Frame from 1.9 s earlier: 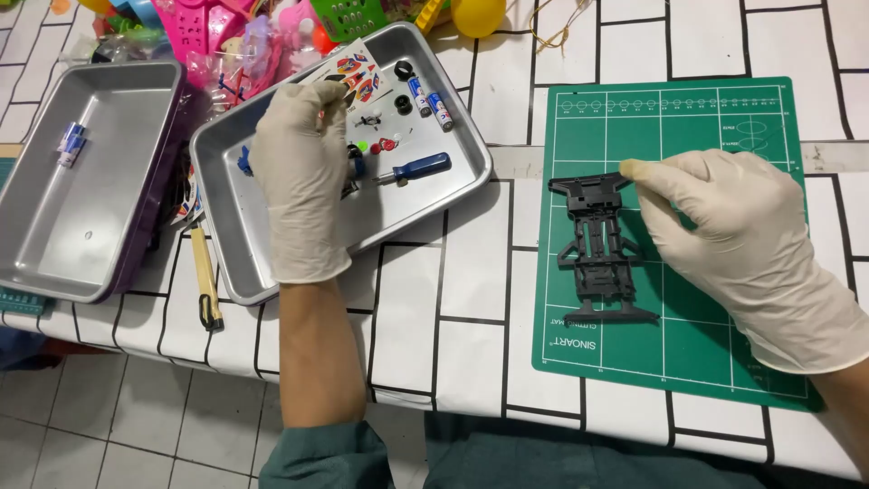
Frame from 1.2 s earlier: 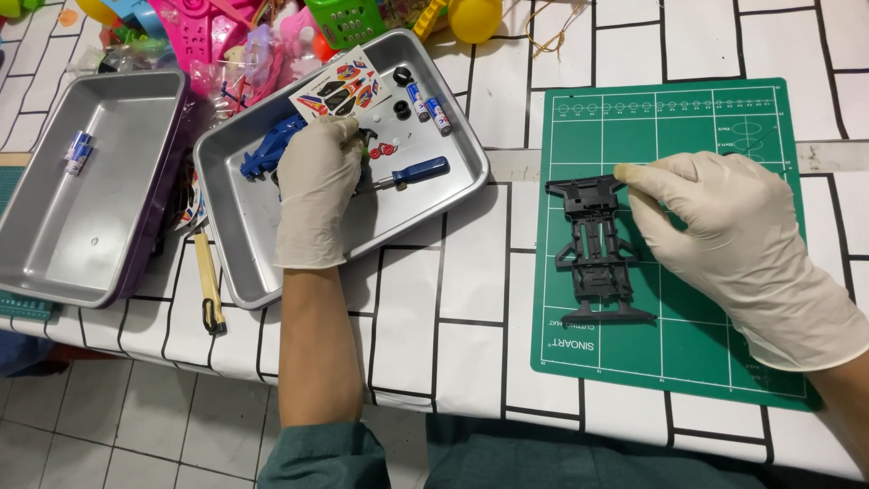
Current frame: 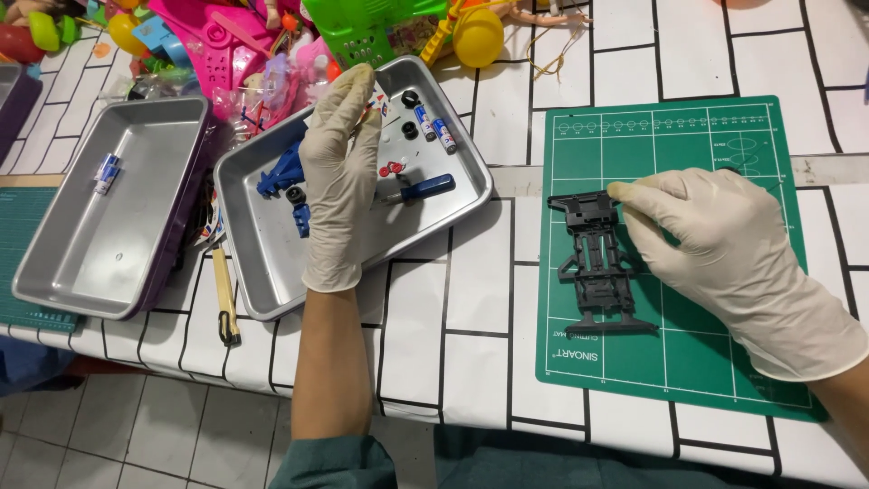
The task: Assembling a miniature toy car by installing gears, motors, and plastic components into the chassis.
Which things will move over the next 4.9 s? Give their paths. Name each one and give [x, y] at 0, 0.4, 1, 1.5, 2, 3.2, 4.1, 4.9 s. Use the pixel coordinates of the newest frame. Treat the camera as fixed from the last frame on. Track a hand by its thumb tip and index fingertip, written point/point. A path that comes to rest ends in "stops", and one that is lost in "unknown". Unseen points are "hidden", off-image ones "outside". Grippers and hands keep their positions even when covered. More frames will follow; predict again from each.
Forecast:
black toy car chassis: [596, 264] [596, 264] [596, 264] [601, 262] [600, 261] [601, 263] [614, 264] [615, 263]
bent metal contact strip: hidden [510, 138] [563, 203] [608, 258] hidden hidden hidden [618, 291]
left hand: [374, 111]/[363, 73] [485, 162]/[496, 132] [570, 233]/[593, 211] [577, 254]/[591, 225] [585, 311]/[598, 244] [587, 324]/[602, 259] [594, 318]/[605, 277] [595, 318]/[608, 266]
right hand: [628, 198]/[616, 187] [619, 199]/[608, 186] [618, 204]/[599, 211] [619, 265]/[608, 257] [620, 279]/[615, 282] [615, 277]/[610, 278] [622, 293]/[607, 286] [639, 267]/[618, 255]

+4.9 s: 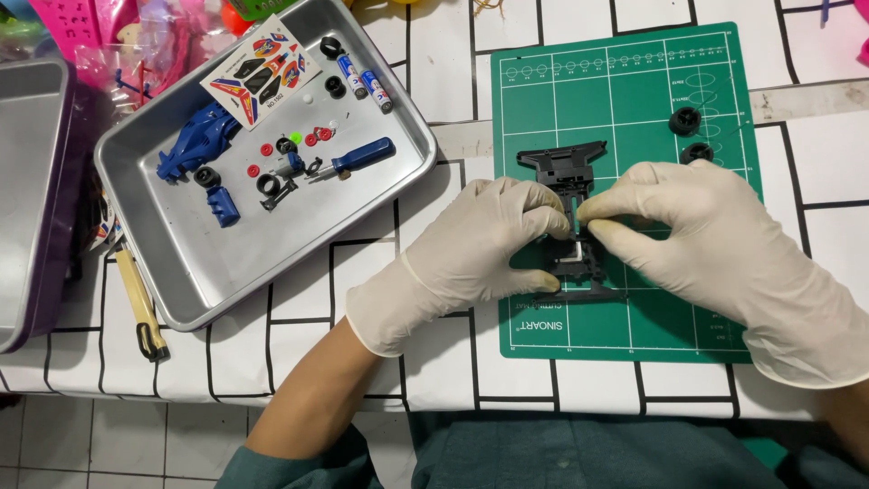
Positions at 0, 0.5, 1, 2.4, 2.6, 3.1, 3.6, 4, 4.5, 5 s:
left hand: [556, 286]/[566, 229] [554, 287]/[557, 230] [556, 286]/[556, 231] [555, 285]/[555, 230] [554, 287]/[554, 230] [555, 286]/[554, 229] [557, 290]/[556, 230] [498, 181]/[503, 174] [286, 123]/[286, 102] [314, 132]/[314, 128]
right hand: [599, 229]/[576, 217] [597, 243]/[575, 232] [588, 254]/[573, 239] [584, 255]/[571, 237] [586, 257]/[573, 232] [586, 257]/[575, 231] [592, 248]/[576, 225] [608, 215]/[588, 200] [623, 179]/[591, 176] [612, 185]/[594, 177]

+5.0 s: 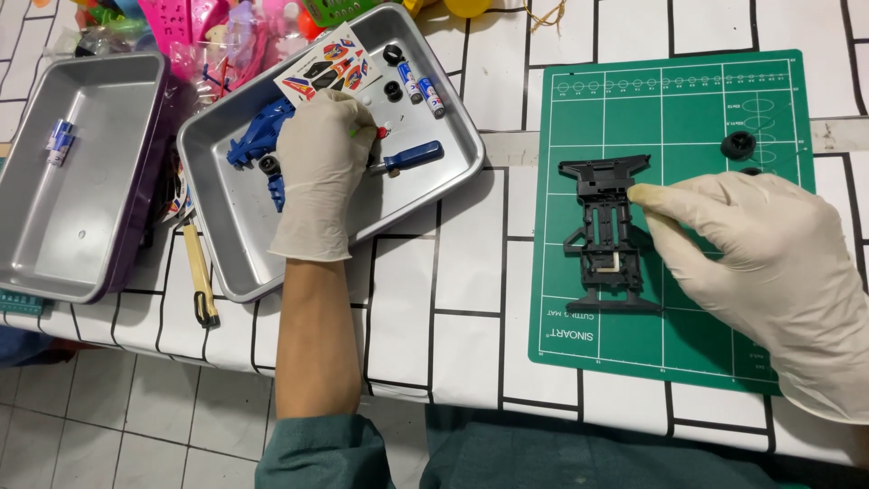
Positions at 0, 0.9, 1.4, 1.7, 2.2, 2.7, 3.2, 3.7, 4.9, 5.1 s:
small metal contact clip: [376, 132] hidden hidden hidden [613, 247] [608, 257] [609, 259] [608, 257] [603, 260] [608, 243]
left hand: [368, 133]/[369, 129] [585, 245]/[592, 260] [599, 262]/[587, 276] [598, 266]/[587, 275] [595, 240]/[610, 231] [598, 259]/[595, 244] [603, 255]/[589, 228] [603, 258]/[602, 232] [603, 258]/[607, 230] [600, 245]/[609, 215]
right hand: [656, 203]/[638, 193] [626, 241]/[630, 220] [606, 247]/[601, 243] [607, 253]/[601, 247] [628, 240]/[629, 230] [620, 256]/[616, 234] [616, 265]/[623, 238] [602, 254]/[617, 249] [613, 249]/[604, 253] [610, 234]/[624, 236]

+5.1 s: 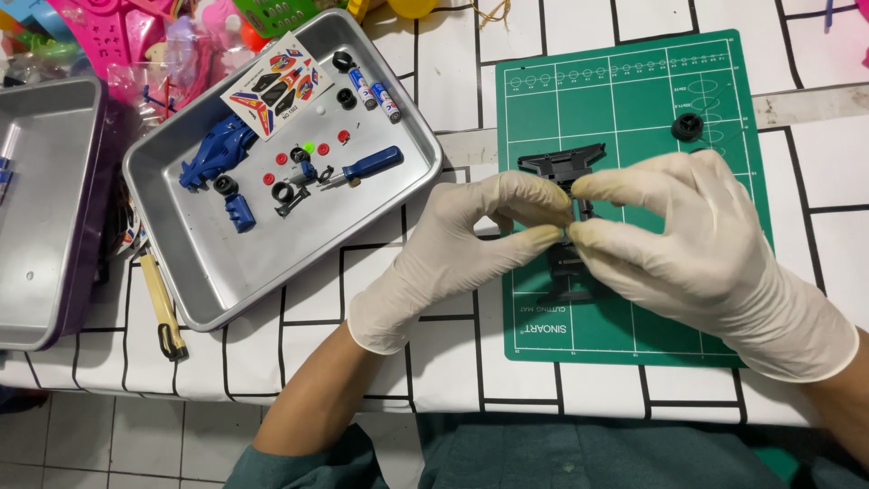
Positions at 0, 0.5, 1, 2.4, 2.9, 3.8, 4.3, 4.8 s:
black toy car chassis: [577, 217] [557, 226] [556, 223] [562, 232] stops
left hand: [558, 237]/[564, 207] [558, 310]/[560, 188] [559, 319]/[564, 175] stops
right hand: [568, 224]/[581, 226] [575, 248]/[568, 243] [570, 247]/[568, 241] [571, 245]/[552, 228] [570, 249]/[551, 227] [569, 251]/[553, 217] [572, 250]/[562, 226] [581, 249]/[555, 208]

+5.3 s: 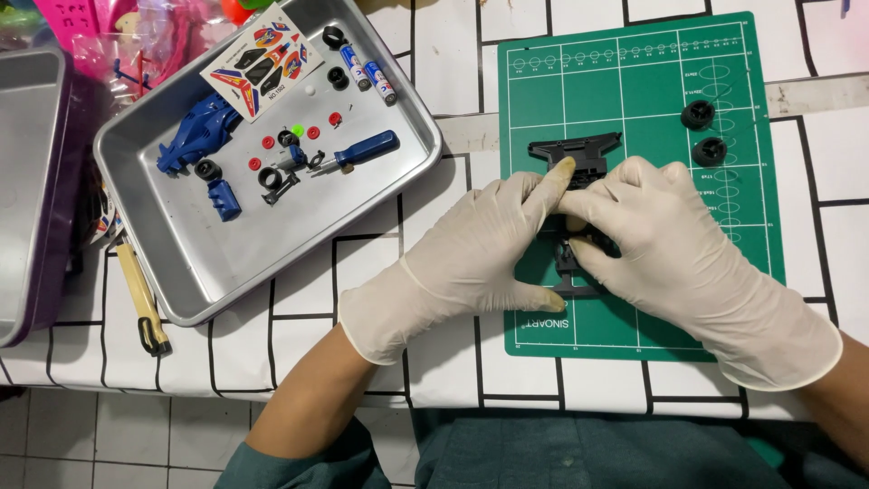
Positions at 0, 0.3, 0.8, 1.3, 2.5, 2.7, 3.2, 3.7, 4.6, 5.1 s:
left hand: [561, 311]/[571, 162] [559, 313]/[570, 162] [561, 310]/[572, 162] [563, 313]/[568, 161] [566, 313]/[570, 162] [568, 313]/[569, 164] [564, 312]/[569, 163] [567, 314]/[569, 164] [563, 316]/[568, 164] [570, 292]/[563, 145]
right hand: [576, 240]/[557, 205] [574, 240]/[559, 204] [574, 233]/[562, 200] [575, 236]/[560, 200] [588, 236]/[564, 193] [589, 236]/[562, 192] [588, 234]/[563, 192] [592, 227]/[564, 191] [601, 225]/[567, 187] [610, 194]/[586, 179]

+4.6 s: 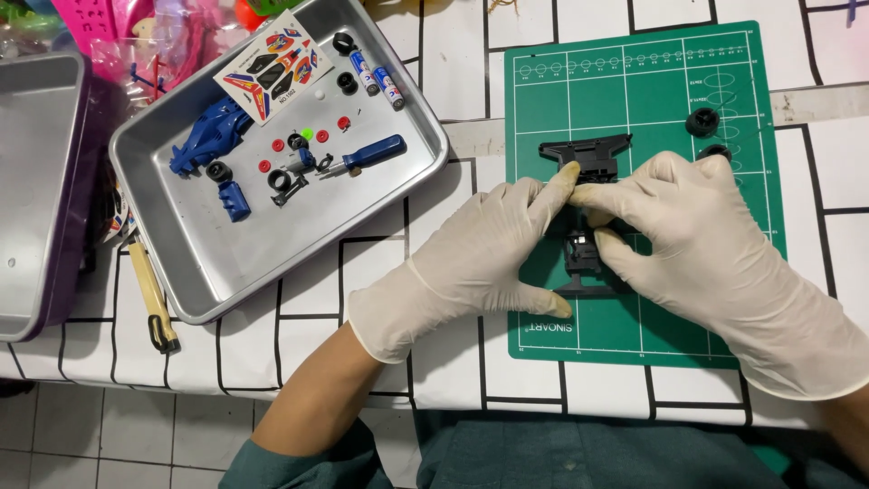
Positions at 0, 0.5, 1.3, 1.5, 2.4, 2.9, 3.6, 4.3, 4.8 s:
small blue and silver motor: [306, 158] [306, 158] [306, 158] [306, 158] [306, 158] [306, 158] [304, 156] [275, 120] hidden
left hand: [567, 319]/[573, 168] [575, 295]/[569, 149] [503, 169]/[492, 176] [469, 140]/[448, 165] [254, 120]/[258, 102] [296, 165]/[289, 139] [298, 171]/[304, 148] [264, 139]/[279, 109] [268, 106]/[307, 96]
right hand: [605, 229]/[572, 191] [614, 198]/[591, 183] [624, 193]/[613, 174] [639, 179]/[631, 162] [676, 175]/[675, 134] [674, 173]/[673, 136] [674, 173]/[671, 136] [670, 169]/[666, 139] [667, 174]/[656, 145]

